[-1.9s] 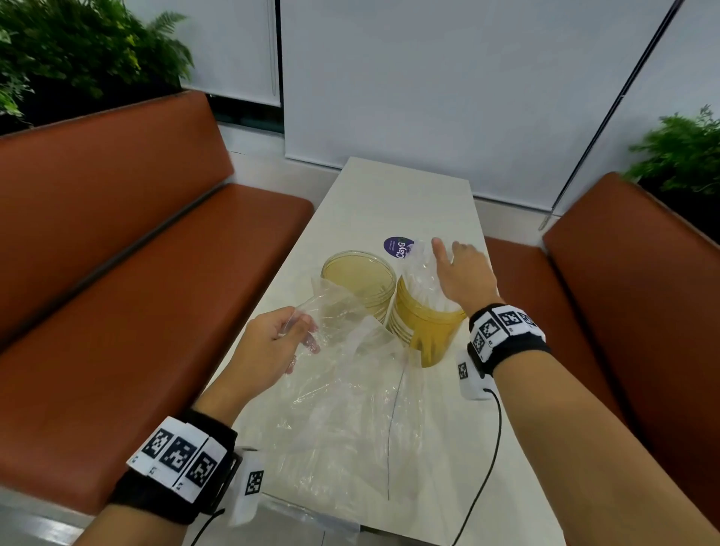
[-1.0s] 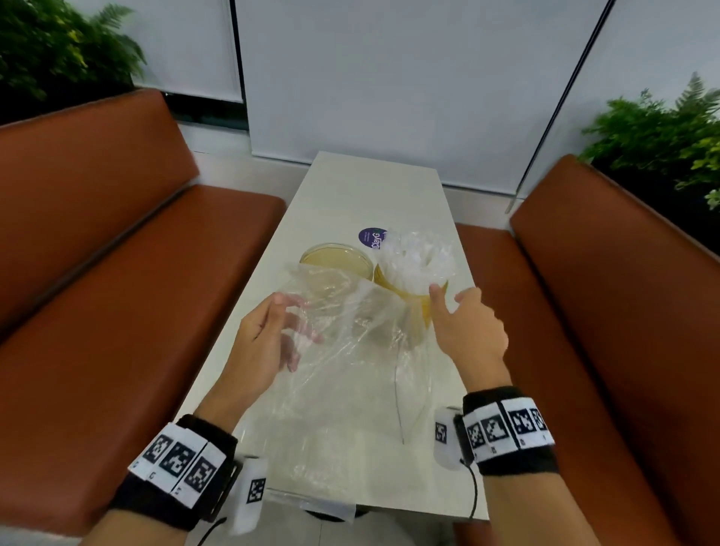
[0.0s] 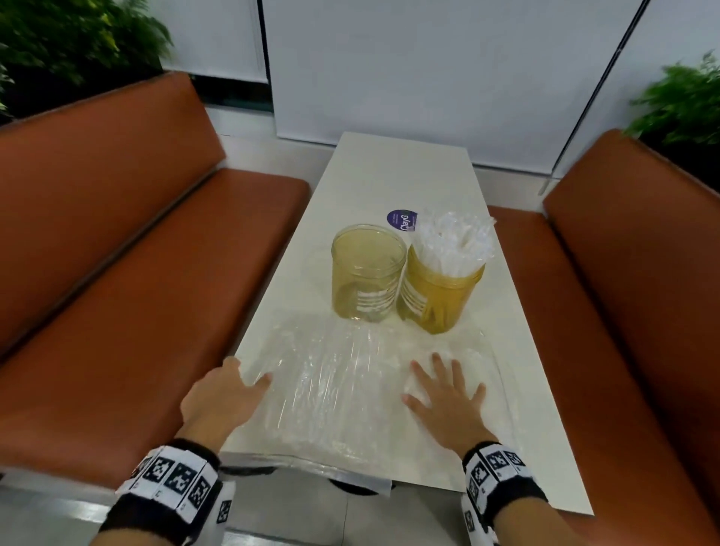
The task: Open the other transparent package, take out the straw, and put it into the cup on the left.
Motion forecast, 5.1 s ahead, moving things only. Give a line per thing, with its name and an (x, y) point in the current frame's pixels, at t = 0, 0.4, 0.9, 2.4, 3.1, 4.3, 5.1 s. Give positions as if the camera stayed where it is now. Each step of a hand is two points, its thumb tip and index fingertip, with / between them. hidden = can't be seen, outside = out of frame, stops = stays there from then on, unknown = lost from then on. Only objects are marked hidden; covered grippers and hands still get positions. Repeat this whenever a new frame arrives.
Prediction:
clear zip bag: (433, 388) (474, 394) (447, 381) stops
clear zip bag: (326, 388) (329, 385) (314, 354) (318, 378) (312, 384) (296, 366) (284, 374)
left hand: (272, 369)/(239, 363) (284, 370)/(269, 352) (322, 295)/(316, 287) (329, 301)/(326, 308) (311, 290)/(307, 295) (258, 303)/(274, 295) (248, 323)/(273, 292)
right hand: (406, 395)/(414, 362) (438, 379)/(443, 358) (302, 388)/(321, 299) (321, 282)/(331, 308) (341, 281)/(352, 300) (372, 278)/(363, 270) (253, 332)/(267, 291)

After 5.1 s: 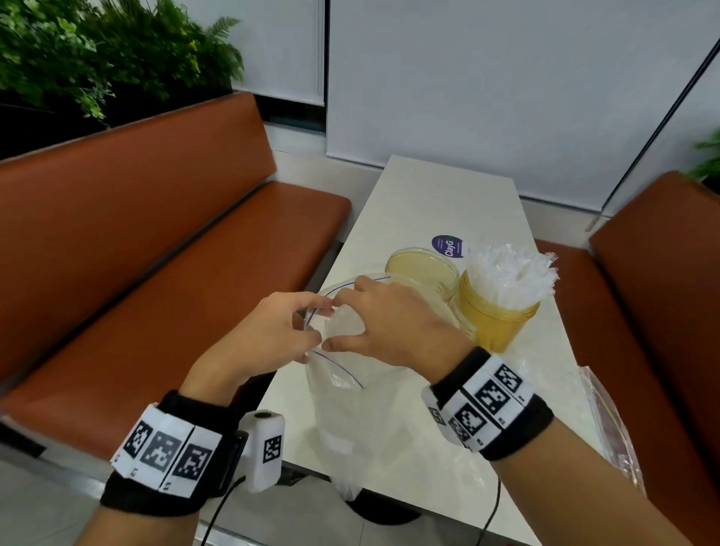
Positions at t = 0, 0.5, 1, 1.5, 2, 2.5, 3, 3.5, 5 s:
clear zip bag: (354, 388) (343, 396) (341, 399) (337, 394) (336, 393) (348, 370) (360, 368) (358, 366) (335, 389)
bunch of wrapped clear straws: (338, 394) (326, 370) (313, 345) (310, 330) (334, 253) (426, 118) (469, 156) (459, 221) (417, 264)
left hand: (316, 334)/(340, 307) (348, 358)/(336, 306) (343, 323)/(337, 308) (340, 338)/(330, 305) (353, 345)/(326, 331) (352, 342)/(332, 298) (351, 338)/(332, 298) (349, 338)/(332, 298) (292, 324)/(322, 294)
right hand: (322, 343)/(333, 305) (321, 314)/(330, 306) (278, 291)/(305, 241) (279, 294)/(287, 276) (321, 180)/(331, 174) (453, 13)/(466, 15) (495, 86)/(509, 77) (480, 157)/(495, 154) (312, 355)/(326, 319)

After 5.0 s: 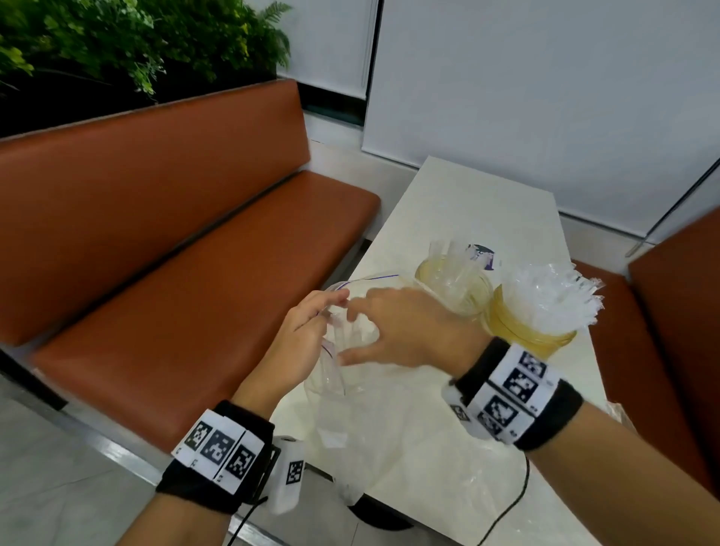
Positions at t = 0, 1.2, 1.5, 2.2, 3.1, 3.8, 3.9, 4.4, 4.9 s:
clear zip bag: (354, 394) (363, 397) (365, 400) (363, 375) (368, 369) (369, 375) (364, 384) (353, 386) (363, 381)
bunch of wrapped clear straws: hidden (326, 302) (329, 300) (489, 117) (458, 272) hidden hidden hidden hidden
left hand: (318, 321)/(351, 294) (361, 322)/(348, 319) (360, 313)/(358, 300) (378, 354)/(359, 316) (379, 337)/(368, 312) (329, 308)/(352, 303) (321, 306)/(350, 293) (301, 301)/(332, 282) (314, 296)/(348, 281)
right hand: (336, 357)/(352, 321) (309, 240)/(325, 232) (285, 304)/(314, 255) (502, 26)/(534, 10) (452, 230)/(461, 226) (364, 262)/(377, 275) (337, 311)/(357, 293) (368, 338)/(374, 330) (390, 350)/(380, 343)

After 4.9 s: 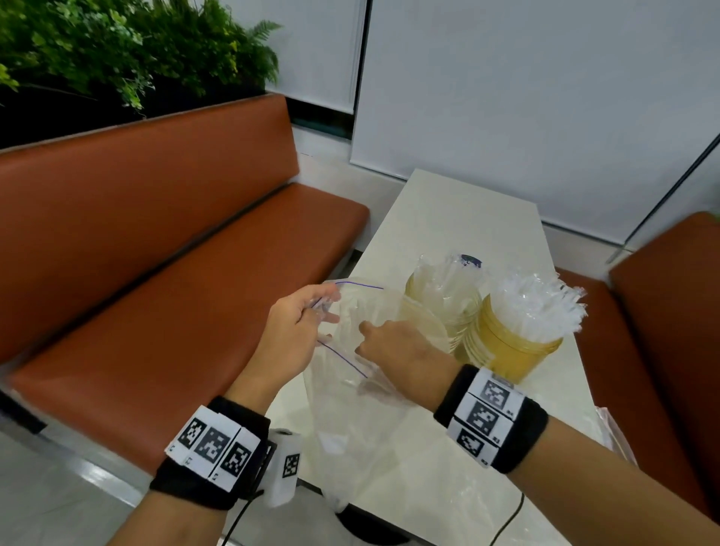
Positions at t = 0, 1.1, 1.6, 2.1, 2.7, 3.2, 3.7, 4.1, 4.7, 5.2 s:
clear zip bag: (358, 394) (351, 413) (349, 414) (359, 382) (363, 373) (359, 378) (359, 382) (361, 396) (368, 381) (367, 405)
bunch of wrapped clear straws: hidden (326, 308) (330, 286) (509, 177) (458, 276) hidden hidden hidden hidden hidden
left hand: (307, 310)/(341, 294) (359, 326)/(343, 338) (370, 332)/(355, 323) (358, 335)/(345, 316) (350, 322)/(349, 309) (328, 319)/(343, 307) (326, 319)/(339, 295) (324, 342)/(370, 303) (344, 339)/(378, 299) (423, 371)/(385, 322)
right hand: (384, 362)/(374, 355) (283, 251)/(324, 233) (309, 259)/(325, 274) (534, 114)/(523, 132) (448, 244)/(482, 222) (460, 236)/(456, 237) (376, 261)/(399, 294) (356, 317)/(389, 331) (373, 335)/(368, 343) (397, 269)/(395, 286)

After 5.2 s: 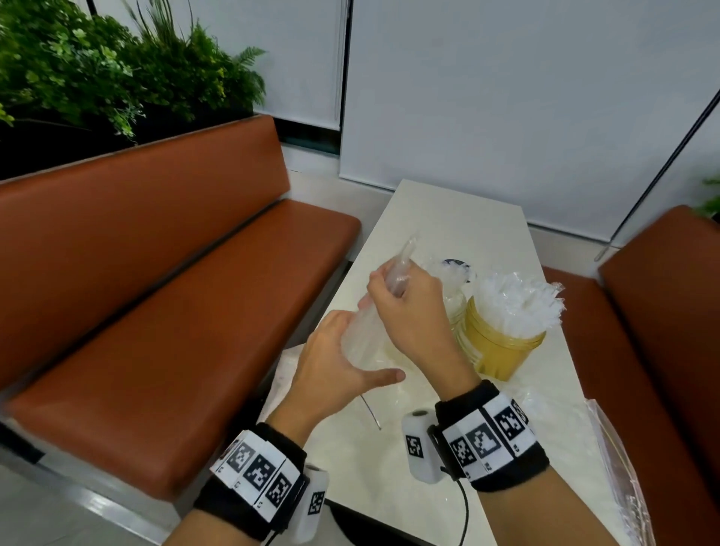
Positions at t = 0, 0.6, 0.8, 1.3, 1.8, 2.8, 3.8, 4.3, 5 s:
clear zip bag: (354, 405) (370, 404) (370, 401) (358, 399) (359, 399) (361, 383) (349, 397) (347, 399) (362, 397)
bunch of wrapped clear straws: (374, 310) (358, 311) (360, 309) (346, 311) (412, 222) (424, 287) hidden hidden hidden
left hand: (405, 368)/(369, 324) (377, 329)/(364, 342) (381, 329)/(364, 339) (360, 320)/(366, 323) (382, 340)/(360, 325) (342, 332)/(360, 312) (338, 352)/(372, 313) (337, 351)/(373, 317) (383, 332)/(364, 326)
right hand: (374, 273)/(374, 289) (361, 254)/(342, 251) (370, 241)/(365, 211) (314, 290)/(332, 276) (424, 134)/(426, 152) (432, 249)/(427, 249) (337, 403)/(340, 365) (362, 384)/(353, 373) (399, 328)/(387, 304)

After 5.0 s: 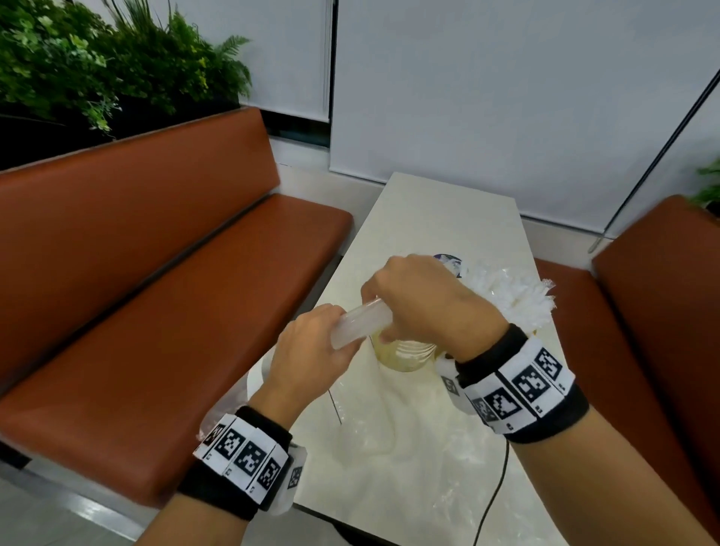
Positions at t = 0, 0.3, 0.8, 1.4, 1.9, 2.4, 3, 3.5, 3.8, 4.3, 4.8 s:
clear zip bag: (343, 405) (349, 405) (346, 398) (341, 403) (343, 397) (343, 395) (342, 393) (340, 400) (332, 408) (313, 389) (302, 369)
bunch of wrapped clear straws: (358, 323) (360, 299) (352, 286) (439, 239) (421, 255) (407, 279) hidden hidden hidden hidden hidden
left hand: (365, 336)/(345, 330) (361, 323)/(342, 329) (362, 321)/(349, 326) (334, 347)/(347, 323) (329, 341)/(345, 320) (320, 338)/(347, 315) (318, 336)/(351, 313) (332, 350)/(363, 309) (332, 360)/(368, 318) (374, 402)/(376, 333) (392, 393)/(371, 347)
right hand: (380, 333)/(367, 307) (372, 233)/(360, 247) (321, 249)/(332, 260) (428, 181)/(440, 192) (411, 218)/(413, 217) (415, 247)/(398, 228) (400, 265)/(398, 254) (347, 365)/(353, 352) (361, 381)/(359, 372) (371, 394)/(359, 356) (380, 389)/(375, 369)

